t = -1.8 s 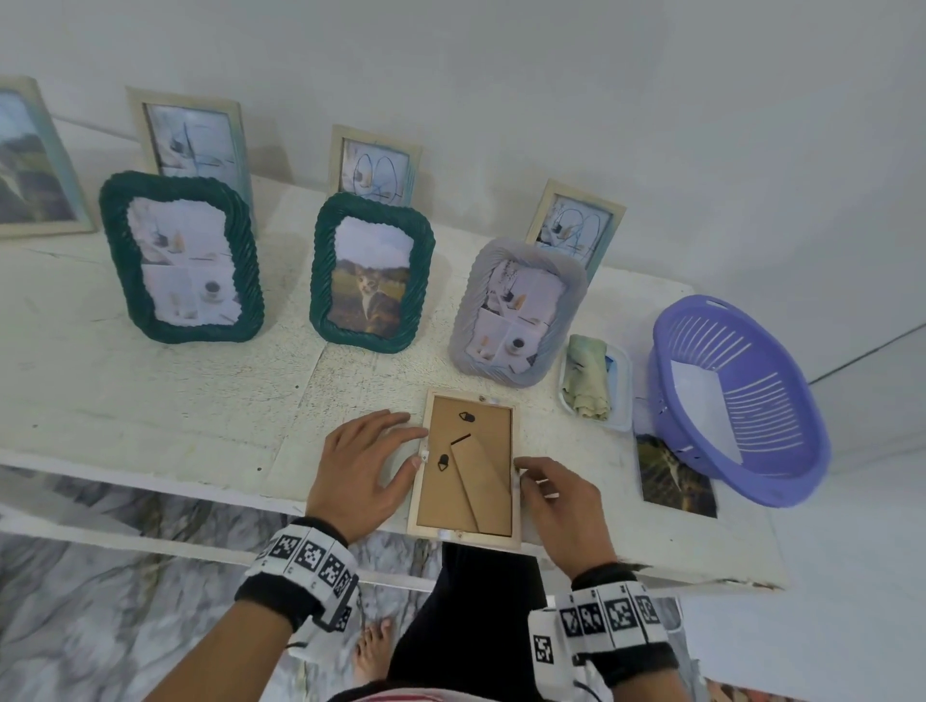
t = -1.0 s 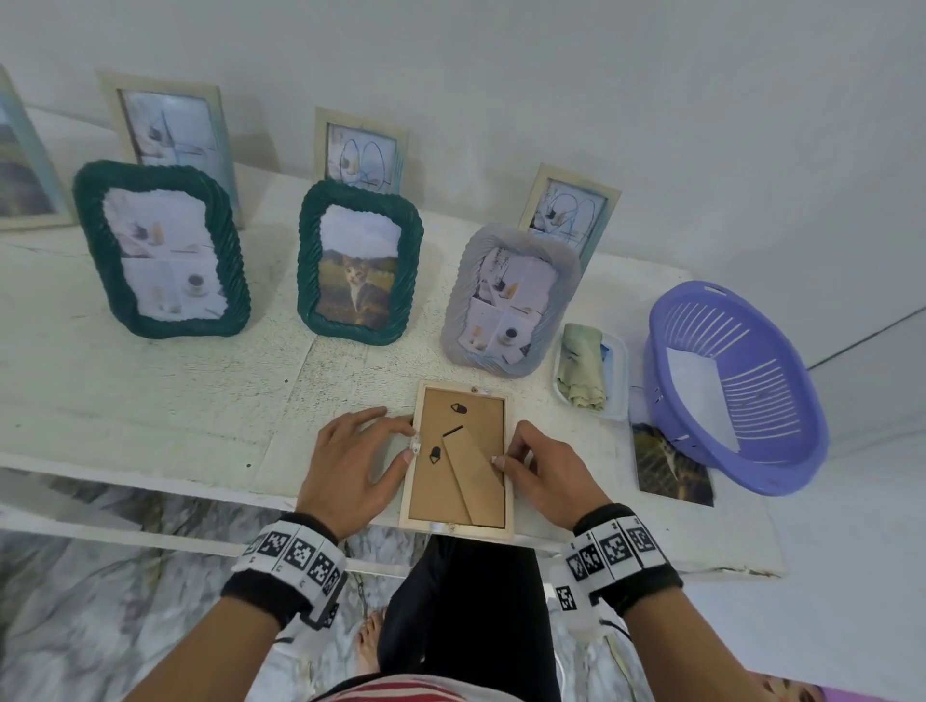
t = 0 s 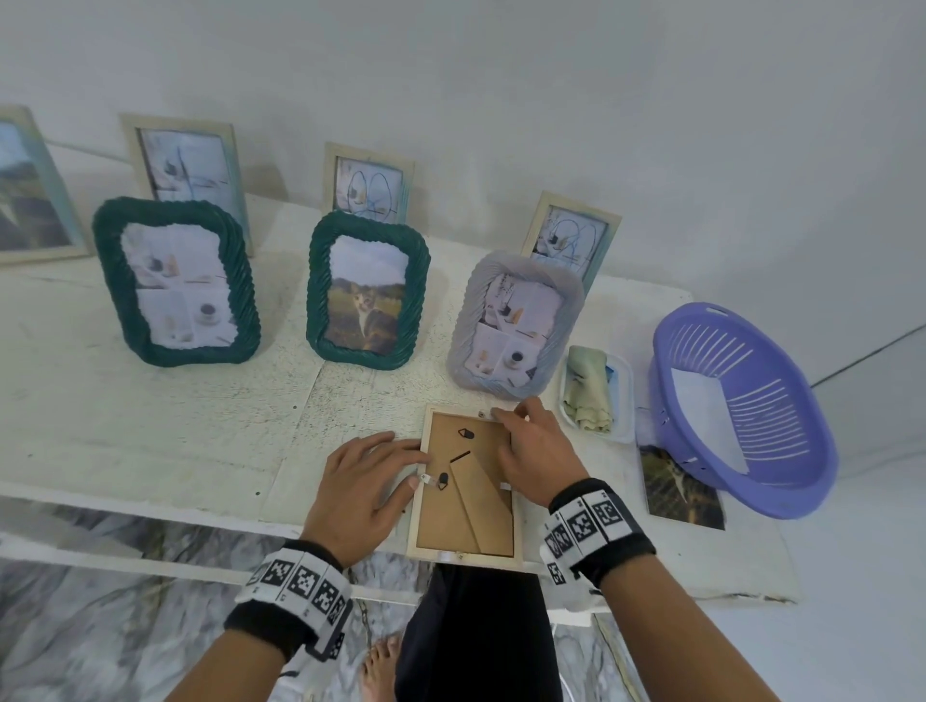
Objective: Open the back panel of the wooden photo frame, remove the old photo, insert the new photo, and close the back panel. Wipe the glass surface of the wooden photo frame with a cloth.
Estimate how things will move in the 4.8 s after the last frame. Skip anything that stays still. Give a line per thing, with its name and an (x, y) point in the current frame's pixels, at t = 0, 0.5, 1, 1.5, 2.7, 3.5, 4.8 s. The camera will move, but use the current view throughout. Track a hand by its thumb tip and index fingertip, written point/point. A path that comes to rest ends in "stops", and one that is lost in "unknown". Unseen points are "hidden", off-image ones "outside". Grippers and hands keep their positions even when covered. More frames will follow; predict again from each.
wooden frame with collage picture: (467, 486) (467, 485) (466, 487) (466, 487) (464, 485) (514, 477) (449, 478)
pale green cloth: (587, 388) (587, 388) (587, 388) (587, 388) (587, 388) (587, 388) (588, 369)
left hand: (413, 477)/(428, 460) (412, 479)/(428, 460) (414, 479)/(430, 460) (415, 479)/(429, 460) (416, 477)/(427, 450) (466, 441)/(497, 432) (401, 426)/(401, 379)
right hand: (504, 442)/(495, 408) (511, 452)/(485, 426) (505, 434)/(498, 420) (506, 441)/(484, 435) (469, 521)/(494, 461) (537, 463)/(536, 433) (595, 388)/(598, 365)

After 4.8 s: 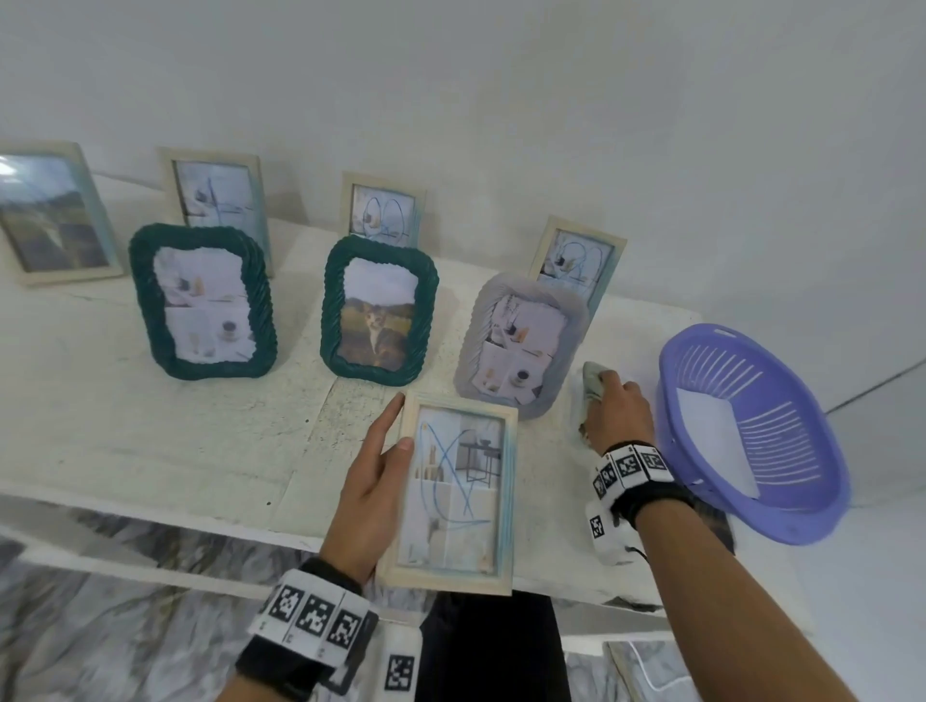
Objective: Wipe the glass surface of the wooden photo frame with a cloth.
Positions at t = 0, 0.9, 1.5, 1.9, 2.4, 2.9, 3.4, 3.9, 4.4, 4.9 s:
wooden frame with collage picture: (451, 492) (462, 492) (460, 506) (443, 512) (432, 515) (427, 517) (426, 511) (420, 496) stops
pale green cloth: (593, 388) (453, 442) (455, 439) (443, 460) (428, 453) (428, 449) (415, 471) (446, 455) (447, 474) (401, 511)
left hand: (406, 440)/(406, 394) (414, 434)/(418, 388) (419, 446)/(420, 396) (405, 452)/(409, 402) (394, 455)/(397, 401) (392, 455)/(395, 401) (382, 451)/(382, 393) (374, 433)/(369, 378) stops
right hand: (600, 407)/(603, 384) (456, 476)/(436, 439) (461, 457)/(458, 439) (450, 475)/(443, 457) (428, 449)/(427, 432) (430, 451)/(432, 436) (404, 481)/(406, 465) (444, 441)/(447, 433) (439, 458)/(441, 453) (394, 538)/(387, 520)

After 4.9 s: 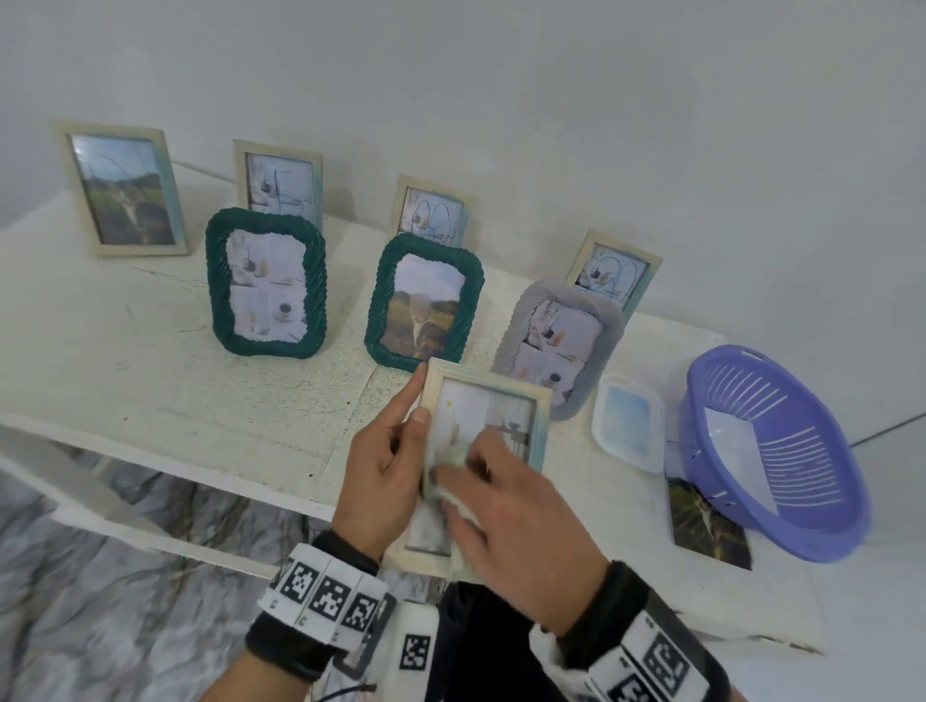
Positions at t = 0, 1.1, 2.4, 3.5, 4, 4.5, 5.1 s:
wooden frame with collage picture: (470, 472) (461, 462) (472, 469) (458, 460) (463, 458) (488, 454) (522, 475)
pale green cloth: (449, 485) (475, 522) (492, 462) (644, 403) (622, 410) (628, 427) (628, 427)
left hand: (423, 409)/(428, 362) (412, 402)/(413, 358) (427, 406)/(432, 362) (414, 397)/(420, 354) (421, 397)/(429, 354) (446, 393)/(449, 375) (579, 459)/(514, 394)
right hand: (446, 506)/(437, 491) (476, 517)/(472, 509) (508, 494)/(498, 481) (651, 406)/(662, 395) (618, 432)/(627, 435) (596, 425)/(577, 422) (571, 473)/(552, 446)

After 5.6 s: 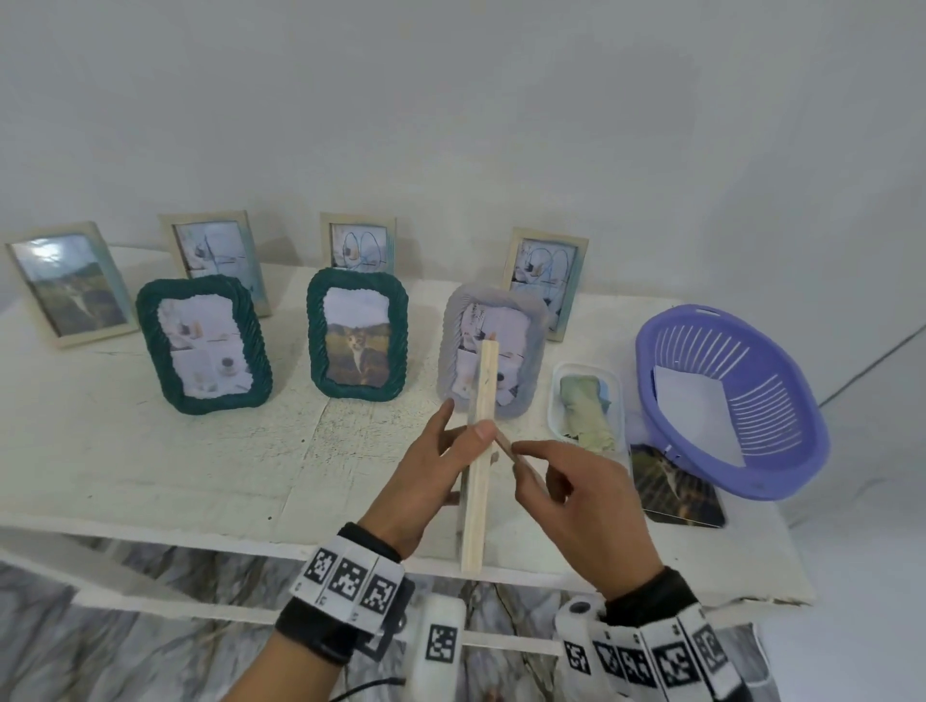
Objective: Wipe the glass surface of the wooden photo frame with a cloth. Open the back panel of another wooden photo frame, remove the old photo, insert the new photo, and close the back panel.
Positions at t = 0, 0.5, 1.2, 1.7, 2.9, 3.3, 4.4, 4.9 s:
wooden frame with collage picture: (480, 457) (505, 470) (194, 449) (43, 363) (60, 370) stops
wooden frame with blue scribble on glass: (71, 284) (71, 284) (71, 284) (71, 284) (71, 284) (28, 244) (344, 424) (439, 470)
cat photo print: (71, 284) (71, 284) (71, 284) (71, 284) (71, 284) (27, 244) (344, 422) (431, 466)
left hand: (492, 420)/(463, 391) (417, 401)/(478, 416) (47, 390)/(159, 403) outside/(13, 329) (2, 253)/(11, 248) outside (308, 383)/(301, 333) (439, 442)/(408, 375)
right hand: (519, 470)/(509, 455) (576, 421)/(522, 435) (245, 392)/(219, 410) (60, 339)/(70, 331) (55, 206)/(99, 205) (45, 185)/(59, 192) (370, 374)/(412, 337) (461, 453)/(444, 443)

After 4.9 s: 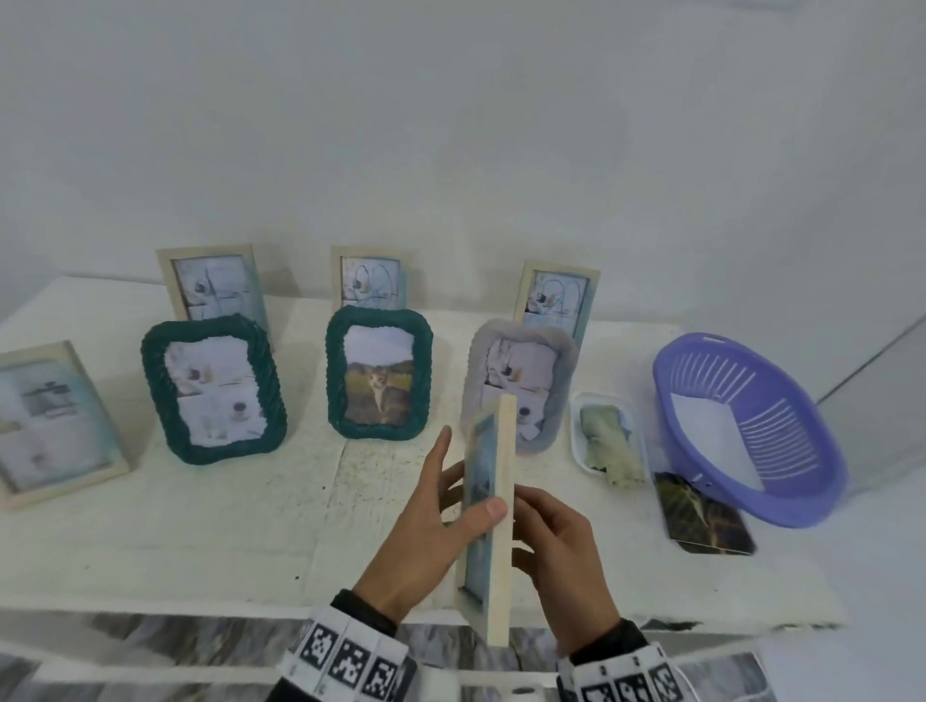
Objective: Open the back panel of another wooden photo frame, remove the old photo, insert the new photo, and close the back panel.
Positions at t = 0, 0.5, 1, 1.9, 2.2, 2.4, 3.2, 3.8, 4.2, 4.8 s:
wooden frame with blue scribble on glass: (488, 518) (504, 518) (497, 544) stops
brown back panel with stand: hidden (510, 520) (500, 546) (500, 547) stops
left hand: (511, 497)/(454, 420) (457, 495)/(460, 483) (453, 530)/(457, 520) (456, 535)/(454, 519) (455, 535)/(453, 520) (456, 534)/(453, 523) (457, 515)/(445, 531) (457, 526)/(449, 509) stops
right hand: (511, 499)/(492, 489) (553, 520)/(551, 521) (544, 547)/(530, 531) (532, 539)/(536, 537) (535, 546)/(542, 523) (540, 554)/(541, 529) (537, 561)/(532, 505) (496, 481)/(514, 474) (511, 473)/(519, 473) (513, 521)/(508, 488)

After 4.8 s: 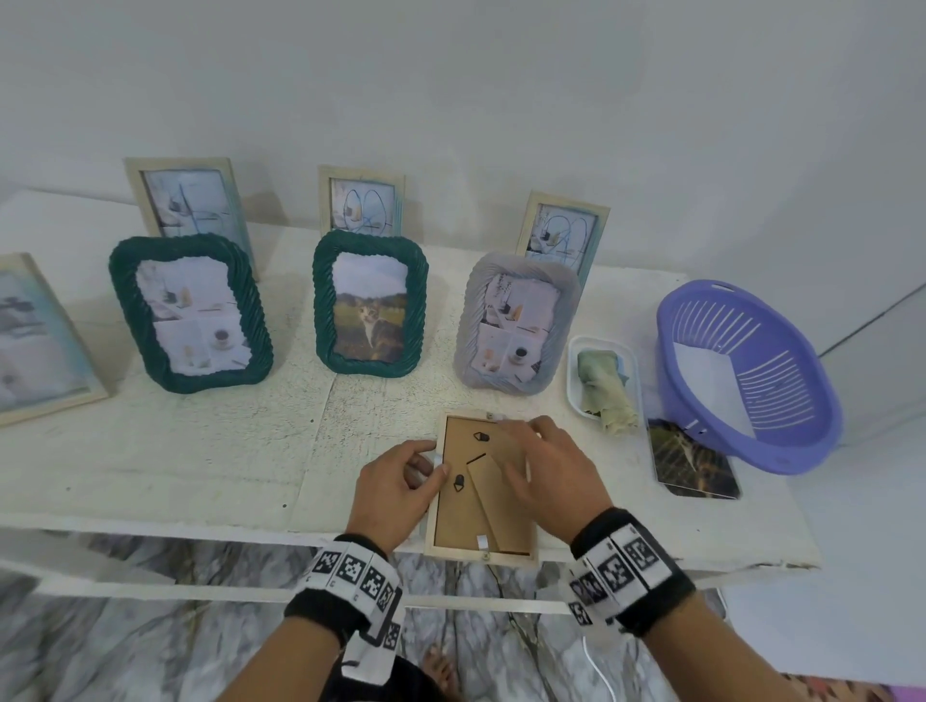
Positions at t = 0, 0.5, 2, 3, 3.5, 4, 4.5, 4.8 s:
wooden frame with blue scribble on glass: (485, 486) (482, 489) (488, 490) (485, 484) (481, 484) (445, 493) stops
brown back panel with stand: (485, 486) (482, 485) (568, 492) (592, 496) stops
cat photo print: hidden hidden (482, 486) (476, 484) (479, 478) (492, 471) (480, 456) (474, 445)
left hand: (446, 464)/(439, 443) (443, 465)/(437, 445) (437, 462)/(437, 447) (442, 467)/(439, 449) (438, 464)/(438, 445) (468, 453)/(466, 434) (456, 434)/(447, 413) (453, 424)/(481, 433)
right hand: (505, 459)/(501, 427) (477, 572)/(496, 561) (573, 518)/(601, 498) (446, 544)/(479, 434) (455, 522)/(489, 425) (458, 532)/(507, 419) (505, 458)/(552, 389) (497, 457)/(517, 402)

